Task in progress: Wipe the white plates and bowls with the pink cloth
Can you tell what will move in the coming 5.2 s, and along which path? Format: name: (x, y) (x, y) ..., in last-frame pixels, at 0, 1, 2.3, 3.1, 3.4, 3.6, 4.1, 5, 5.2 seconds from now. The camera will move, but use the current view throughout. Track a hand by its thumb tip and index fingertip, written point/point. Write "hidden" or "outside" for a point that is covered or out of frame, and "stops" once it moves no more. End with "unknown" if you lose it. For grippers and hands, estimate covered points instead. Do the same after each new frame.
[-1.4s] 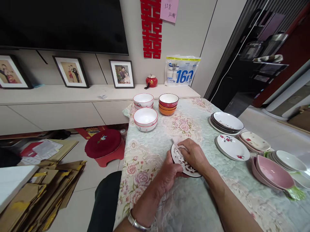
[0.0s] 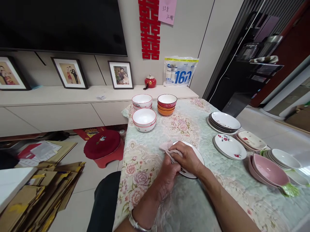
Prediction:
pink cloth: (168, 150) (179, 142) (168, 150) (172, 152) (186, 149) (186, 147) (175, 150) (185, 147) (186, 148)
left hand: (182, 169)/(180, 150) (181, 171)/(180, 149) (183, 170)/(180, 151) (183, 171)/(180, 150) (182, 160)/(180, 148) (183, 162)/(175, 146) (182, 172)/(180, 152) (182, 168)/(181, 151) (182, 171)/(179, 149)
right hand: (173, 153)/(169, 151) (183, 147)/(180, 145) (172, 155)/(168, 153) (176, 153)/(171, 150) (187, 145)/(185, 143) (189, 145)/(187, 144) (177, 151)/(174, 150) (187, 146)/(185, 143) (188, 144)/(188, 142)

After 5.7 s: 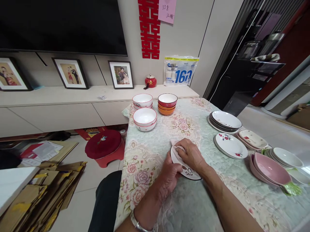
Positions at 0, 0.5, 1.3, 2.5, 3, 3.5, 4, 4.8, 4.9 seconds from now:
white plate with brown flower pattern and dark rim: (187, 162) (187, 161) (185, 156) (188, 162) (191, 164) (190, 165) (189, 163) (182, 154) (182, 154)
pink cloth: (176, 148) (174, 151) (174, 151) (179, 150) (188, 147) (178, 149) (176, 152) (177, 151) (188, 156)
left hand: (183, 171)/(181, 149) (183, 171)/(182, 152) (186, 170)/(182, 149) (185, 170)/(180, 149) (185, 173)/(183, 151) (184, 173)/(183, 151) (182, 171)/(183, 150) (179, 169)/(175, 146) (180, 169)/(175, 145)
right hand: (179, 148)/(176, 147) (175, 152)/(174, 152) (174, 152)/(173, 151) (180, 148)/(180, 148) (189, 143)/(189, 143) (179, 148)/(178, 148) (177, 153)/(176, 153) (176, 152)/(176, 151) (183, 146)/(183, 147)

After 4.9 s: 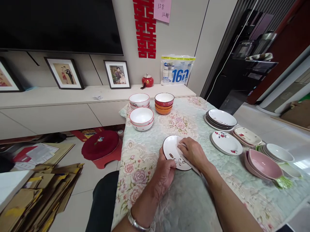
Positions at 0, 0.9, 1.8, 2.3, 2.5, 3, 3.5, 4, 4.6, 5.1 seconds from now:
white plate with brown flower pattern and dark rim: (179, 153) (178, 152) (184, 158) (177, 151) (183, 155) (178, 151) (182, 155) (176, 150) (172, 147) (183, 137)
pink cloth: (185, 155) (179, 162) (180, 153) (188, 172) (184, 167) (190, 169) (188, 159) (179, 163) (167, 148) (197, 146)
left hand: (176, 167)/(171, 144) (176, 167)/(173, 144) (180, 172)/(178, 146) (177, 167)/(174, 145) (181, 172)/(180, 148) (177, 167)/(174, 145) (181, 171)/(176, 144) (175, 158)/(173, 142) (164, 145)/(169, 142) (169, 148)/(165, 141)
right hand: (180, 145)/(180, 145) (171, 153)/(170, 153) (177, 146)/(175, 144) (171, 155)/(173, 157) (172, 149)/(171, 149) (177, 149)/(179, 152) (182, 142)/(181, 142) (170, 155)/(166, 151) (174, 157)/(164, 150) (190, 138)/(192, 131)

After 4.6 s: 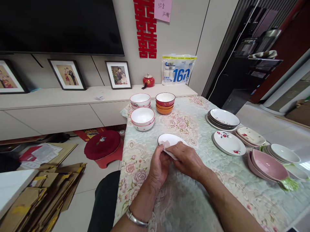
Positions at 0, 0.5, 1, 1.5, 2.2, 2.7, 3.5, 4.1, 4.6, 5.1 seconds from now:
white plate with brown flower pattern and dark rim: (173, 147) (184, 137) (184, 148) (183, 156) (186, 161) (186, 160) (181, 154) (185, 163) (187, 164) (183, 157)
pink cloth: (168, 148) (199, 146) (203, 151) (198, 144) (166, 149) (184, 139) (186, 139) (171, 145) (168, 149) (183, 139)
left hand: (165, 145)/(171, 142) (170, 148)/(166, 141) (171, 149)/(172, 141) (178, 155)/(175, 145) (184, 162)/(180, 153) (181, 167)/(181, 149) (178, 160)/(174, 143) (182, 167)/(182, 150) (181, 169)/(182, 152) (179, 160)/(177, 144)
right hand: (175, 157)/(165, 150) (191, 138)/(193, 131) (196, 138)/(193, 132) (194, 135)/(195, 132) (170, 154)/(165, 156) (186, 140)/(184, 142) (187, 141)/(186, 142) (175, 148)/(171, 148) (173, 152)/(171, 155) (185, 142)/(183, 141)

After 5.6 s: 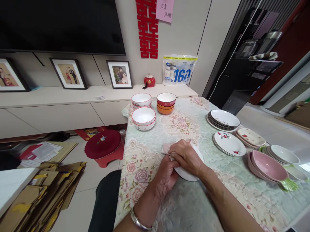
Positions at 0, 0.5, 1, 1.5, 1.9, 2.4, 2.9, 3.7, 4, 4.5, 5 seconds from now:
white plate with brown flower pattern and dark rim: (187, 162) (190, 165) (189, 165) (185, 162) (187, 163) (187, 166) (189, 168) (184, 160) (186, 163) (187, 165) (188, 167)
pink cloth: (167, 149) (181, 141) (180, 143) (175, 144) (180, 143) (168, 151) (176, 145) (183, 141) (176, 142) (181, 144) (175, 147)
left hand: (185, 164)/(183, 151) (184, 168)/(184, 149) (183, 163)/(183, 152) (185, 164)/(180, 146) (185, 165)/(181, 147) (186, 166)/(183, 151) (185, 168)/(185, 151) (183, 159)/(177, 145) (185, 163)/(180, 147) (185, 164)/(182, 149) (186, 166)/(183, 150)
right hand: (173, 152)/(170, 155) (186, 142)/(184, 145) (184, 143)/(184, 149) (178, 147)/(177, 150) (184, 144)/(182, 146) (174, 153)/(171, 158) (181, 146)/(180, 151) (187, 142)/(185, 143) (180, 146)/(178, 148) (185, 143)/(184, 146) (179, 147)/(178, 150)

